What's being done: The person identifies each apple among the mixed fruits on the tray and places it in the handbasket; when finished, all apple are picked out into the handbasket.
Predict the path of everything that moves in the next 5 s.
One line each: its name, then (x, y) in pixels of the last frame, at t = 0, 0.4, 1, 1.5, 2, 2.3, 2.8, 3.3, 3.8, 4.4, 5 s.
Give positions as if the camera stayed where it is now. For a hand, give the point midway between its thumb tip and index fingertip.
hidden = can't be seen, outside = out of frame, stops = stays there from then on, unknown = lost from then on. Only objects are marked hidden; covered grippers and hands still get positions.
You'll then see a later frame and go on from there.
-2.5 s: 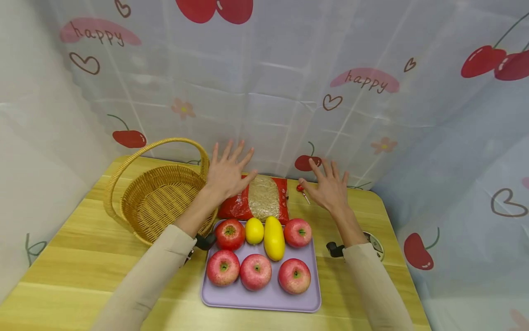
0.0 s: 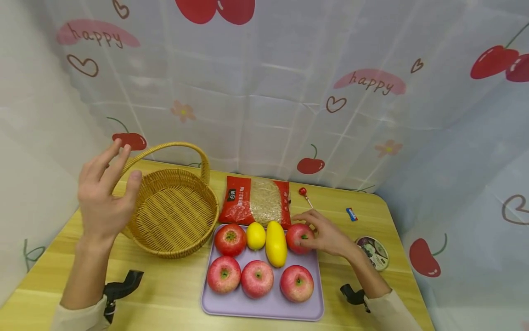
pinkish-red apple: (299, 238) (299, 238) (300, 239) (299, 240) (299, 240) (299, 240) (299, 240) (300, 237) (299, 235) (296, 230) (287, 224)
left hand: (136, 159) (135, 164) (124, 171) (122, 174) stops
right hand: (296, 231) (296, 237) (296, 238) (296, 239) (296, 239) (295, 240) (295, 240) (296, 237) (295, 235) (291, 230) (282, 224)

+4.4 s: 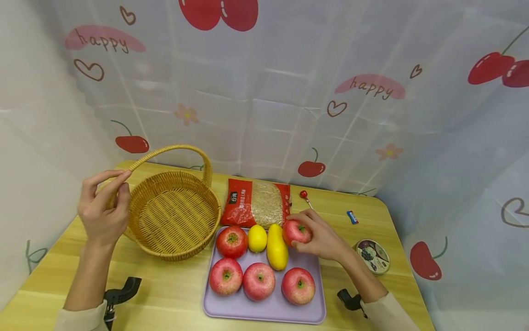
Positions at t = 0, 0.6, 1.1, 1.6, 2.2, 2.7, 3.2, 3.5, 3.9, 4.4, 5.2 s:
pinkish-red apple: (297, 232) (288, 226) (279, 223) (268, 221) (259, 217) (251, 215) (242, 213) (237, 211) (229, 208) (219, 205) (205, 203)
right hand: (292, 232) (283, 226) (274, 224) (264, 223) (254, 217) (245, 214) (237, 212) (232, 211) (223, 208) (213, 205) (199, 203)

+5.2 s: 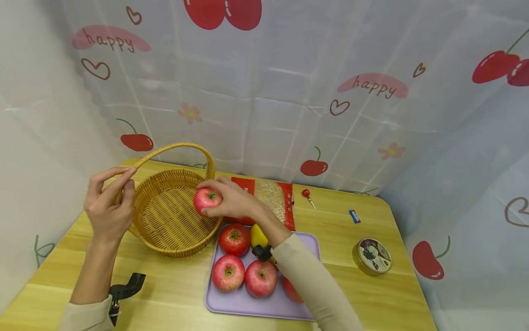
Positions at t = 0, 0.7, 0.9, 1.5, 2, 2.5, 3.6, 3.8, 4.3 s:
pinkish-red apple: (207, 200) (197, 198) (194, 197) (184, 195) stops
right hand: (201, 201) (191, 198) (188, 196) (178, 195) (180, 196) (180, 199) (185, 196) stops

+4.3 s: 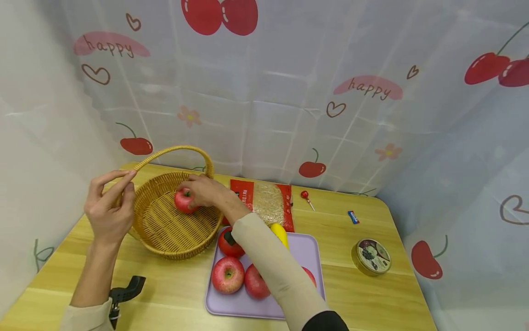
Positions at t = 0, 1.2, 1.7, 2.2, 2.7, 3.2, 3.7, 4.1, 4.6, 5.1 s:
right hand: (186, 198) (180, 205) (184, 213) (197, 219) (225, 228) (252, 241) (274, 250) (289, 259) (295, 275) (297, 284)

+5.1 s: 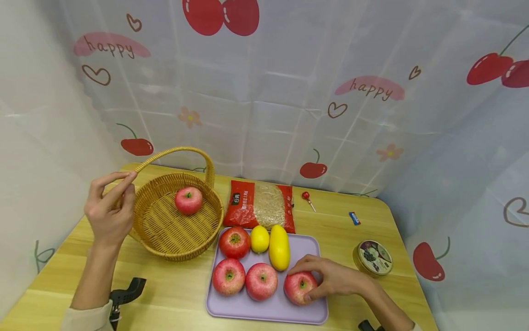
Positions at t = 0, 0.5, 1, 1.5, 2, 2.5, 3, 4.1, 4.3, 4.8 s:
pinkish-red apple: (300, 287) (300, 288) (300, 289) (301, 290) (300, 290) (298, 290) (299, 289) (297, 286) (297, 284) (295, 273)
right hand: (298, 286) (299, 290) (297, 290) (297, 291) (296, 291) (296, 290) (296, 289) (295, 287) (295, 285) (293, 273)

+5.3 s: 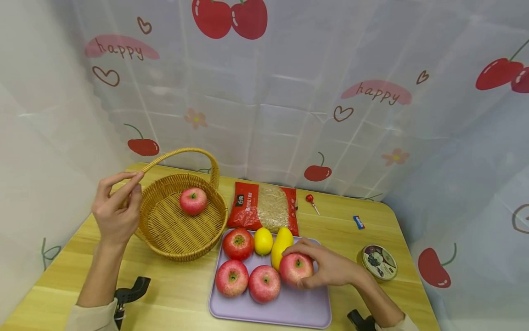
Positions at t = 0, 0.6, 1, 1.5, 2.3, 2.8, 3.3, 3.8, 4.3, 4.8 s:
pinkish-red apple: (296, 268) (291, 261) (285, 256) (277, 252) (264, 244) (257, 241) (249, 238) (239, 232) (231, 225) (222, 220)
right hand: (294, 270) (289, 261) (284, 256) (275, 251) (261, 244) (253, 242) (247, 237) (235, 233) (225, 226) (217, 220)

